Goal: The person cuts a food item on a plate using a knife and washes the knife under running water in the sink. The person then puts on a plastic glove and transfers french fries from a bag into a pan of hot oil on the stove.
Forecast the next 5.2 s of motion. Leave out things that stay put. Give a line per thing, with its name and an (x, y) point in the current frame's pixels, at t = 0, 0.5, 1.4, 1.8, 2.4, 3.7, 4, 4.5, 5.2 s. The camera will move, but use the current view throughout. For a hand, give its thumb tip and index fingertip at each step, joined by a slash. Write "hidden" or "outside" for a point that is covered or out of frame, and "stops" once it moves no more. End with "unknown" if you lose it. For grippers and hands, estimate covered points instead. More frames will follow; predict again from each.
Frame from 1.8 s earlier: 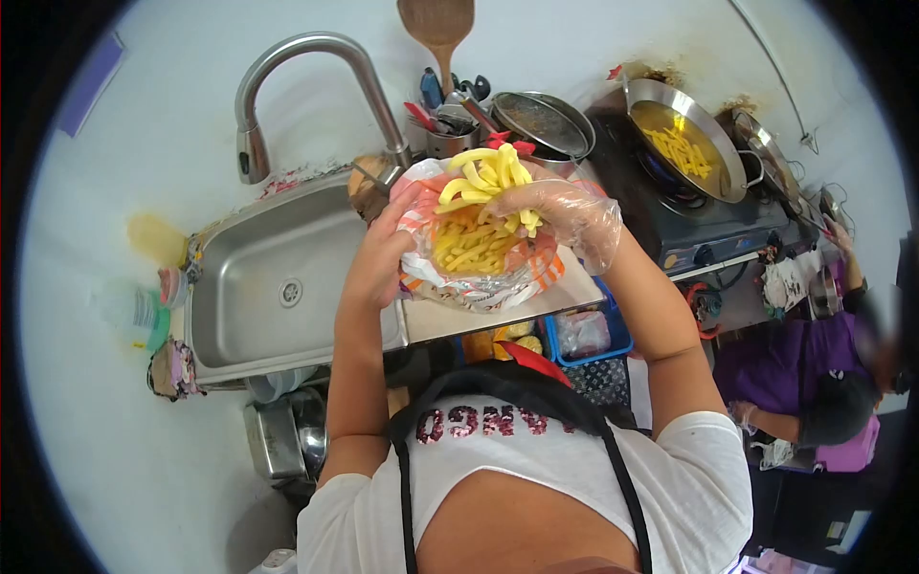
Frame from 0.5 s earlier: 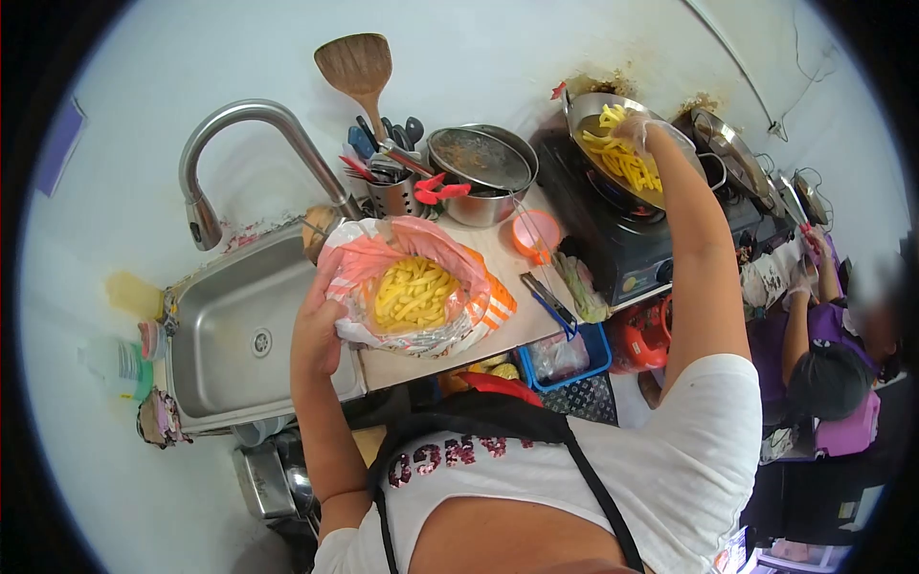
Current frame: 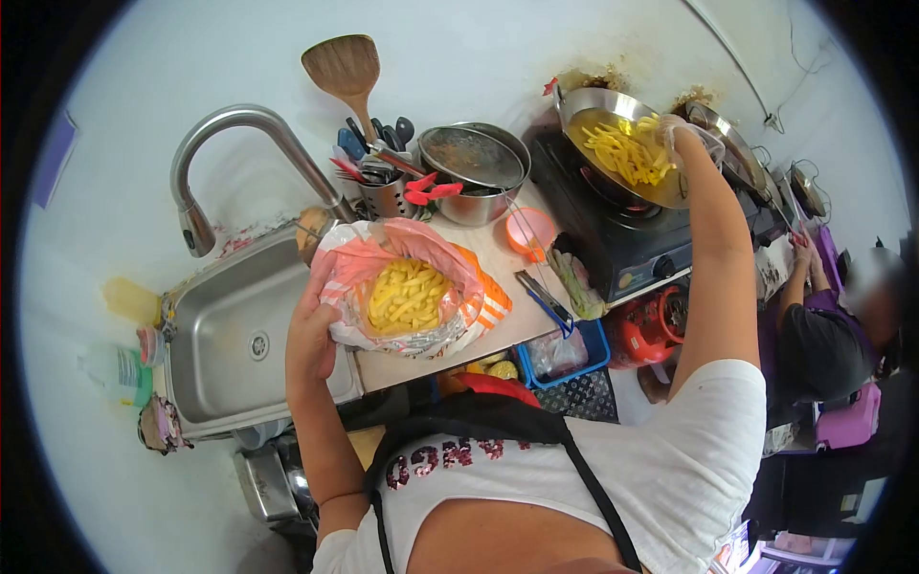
plastic bag of french fries: (411, 291) (408, 291) (393, 302) (396, 302) (392, 301) (407, 299) (412, 296) (415, 297) (422, 290)
handful of french fries: hidden hidden hidden hidden hidden (406, 300) (404, 301) (425, 268) (616, 88)
left hand: (339, 316)/(337, 259) (336, 315)/(340, 258) (341, 335)/(354, 270) (344, 338)/(353, 275) (347, 329)/(357, 272) (351, 320)/(360, 262) (351, 307)/(358, 250) (351, 295)/(359, 247) (351, 304)/(358, 248)
right hand: (664, 151)/(661, 142) (655, 156)/(649, 150) (383, 317)/(388, 292) (407, 311)/(407, 277) (409, 310)/(399, 294) (417, 318)/(404, 299) (414, 313)/(393, 291) (418, 270)/(398, 244) (612, 80)/(604, 78)

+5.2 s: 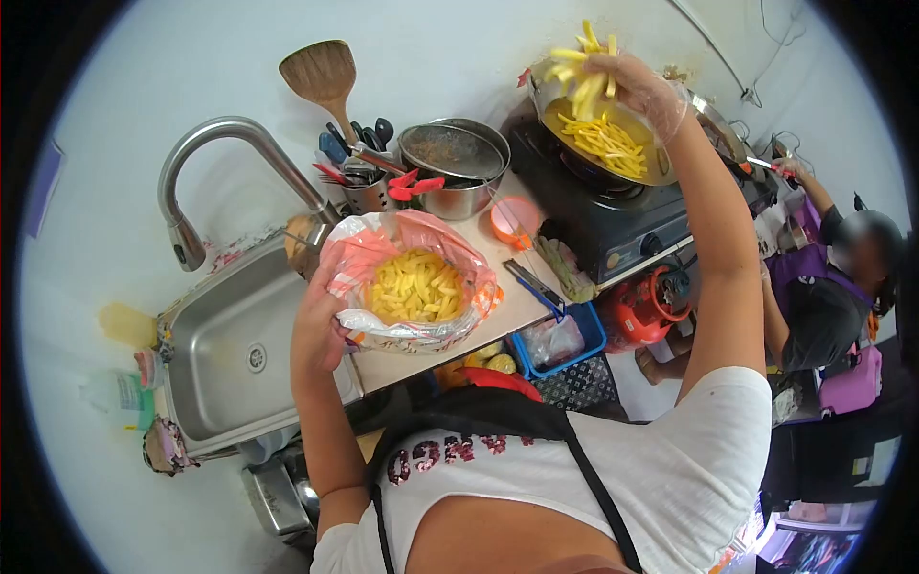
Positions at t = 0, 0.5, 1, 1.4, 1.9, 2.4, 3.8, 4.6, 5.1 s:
plastic bag of french fries: (412, 283) (416, 279) (418, 279) (417, 281) (418, 283) (413, 294) (405, 299) (399, 300) (394, 290)
handful of french fries: (587, 72) (597, 128) (617, 121) (619, 119) hidden hidden hidden hidden hidden
left hand: (344, 301)/(347, 247) (352, 293)/(345, 246) (351, 298)/(343, 247) (350, 300)/(341, 251) (347, 308)/(342, 252) (350, 319)/(350, 257) (356, 330)/(361, 266) (352, 333)/(356, 269) (339, 315)/(335, 252)
right hand: (582, 64)/(575, 63) (592, 126)/(586, 111) (617, 113)/(619, 103) (622, 101)/(620, 95) (603, 68)/(605, 66) (431, 278)/(419, 270) (375, 315)/(378, 300) (379, 320)/(391, 304) (402, 317)/(384, 295)

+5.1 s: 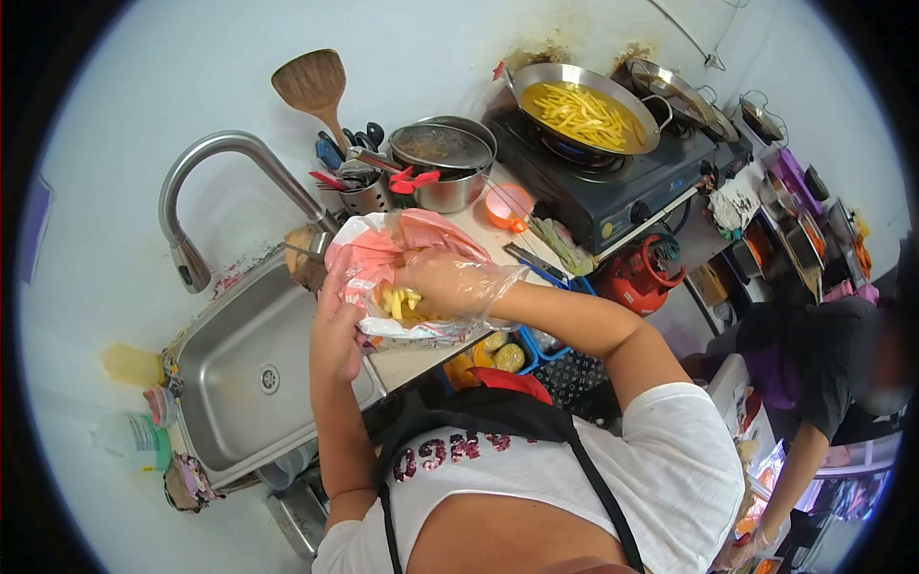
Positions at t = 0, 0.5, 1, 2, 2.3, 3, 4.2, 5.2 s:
handful of french fries: (404, 298) (405, 275) (419, 259) (602, 104) (610, 115) hidden hidden hidden
left hand: (360, 309)/(348, 250) (352, 304)/(339, 250) (352, 306)/(343, 252) (355, 302)/(341, 251) (359, 301)/(340, 252) (361, 299)/(339, 254) (408, 343)/(408, 321) (379, 365)/(380, 348)
right hand: (419, 306)/(399, 287) (409, 288)/(392, 267) (400, 268)/(389, 237) (596, 101)/(595, 94) (605, 103)/(605, 98) (579, 93)/(567, 81) (494, 335)/(429, 309) (450, 475)/(396, 456)

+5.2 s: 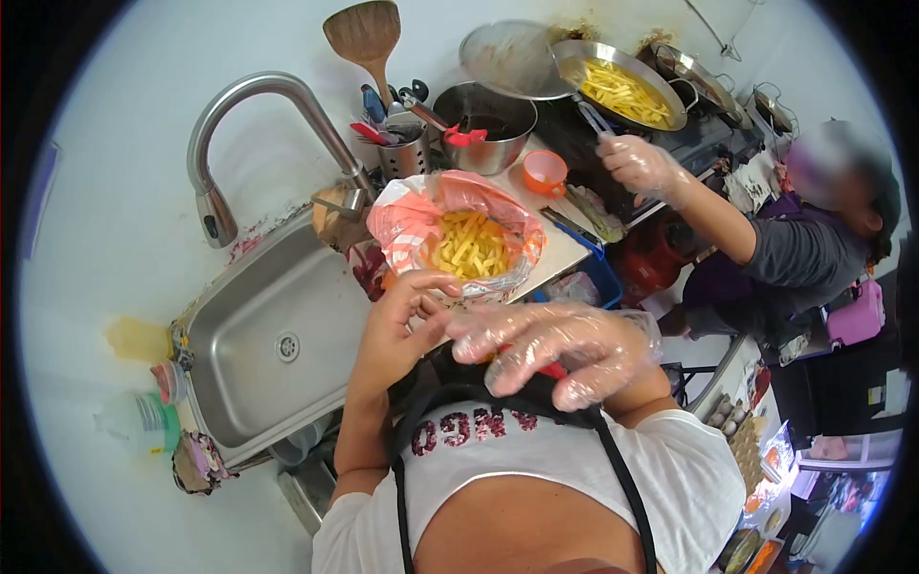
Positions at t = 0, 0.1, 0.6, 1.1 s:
left hand: (449, 311)/(448, 294) (461, 327)/(465, 307) (469, 323)/(474, 307) (479, 316)/(481, 304)
right hand: (563, 409)/(506, 393) (568, 425)/(512, 414) (561, 423)/(507, 414) (575, 418)/(523, 407)

